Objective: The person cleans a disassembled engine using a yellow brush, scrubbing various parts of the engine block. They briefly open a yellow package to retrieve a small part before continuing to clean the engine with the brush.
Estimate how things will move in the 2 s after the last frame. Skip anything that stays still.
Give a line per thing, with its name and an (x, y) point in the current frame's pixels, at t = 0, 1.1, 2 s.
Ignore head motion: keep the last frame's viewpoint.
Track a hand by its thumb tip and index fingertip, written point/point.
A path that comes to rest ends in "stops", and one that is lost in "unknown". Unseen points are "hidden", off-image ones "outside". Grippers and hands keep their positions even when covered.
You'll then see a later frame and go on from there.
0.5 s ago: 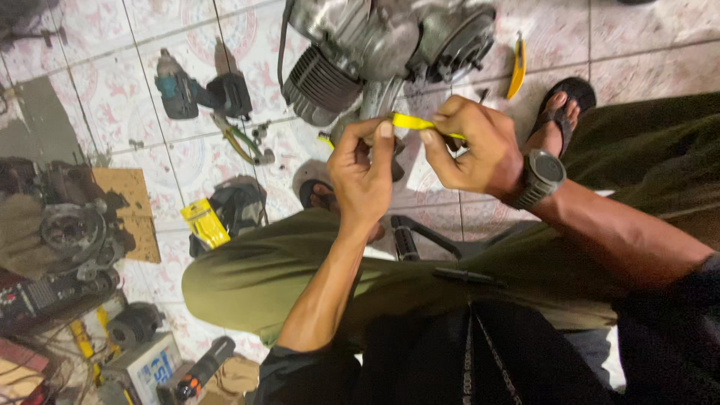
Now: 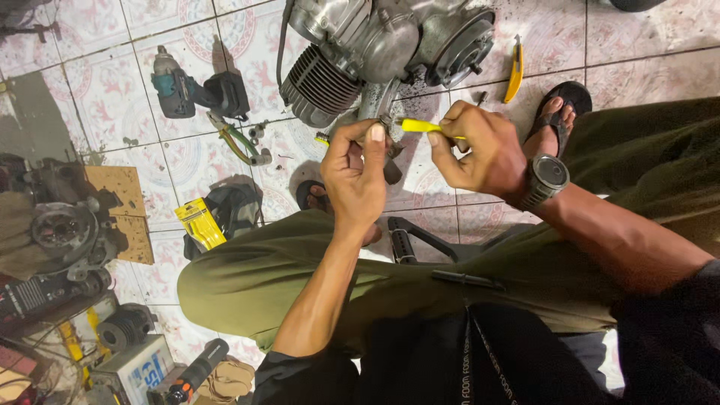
small yellow brush: (429, 127) (433, 132) (444, 126)
small metal engine part: (386, 124) (390, 143) (390, 139)
left hand: (377, 131)/(380, 125) (379, 141)/(387, 137) (376, 135)/(386, 130)
right hand: (433, 133)/(444, 132) (439, 134)/(450, 134) (450, 130)/(463, 127)

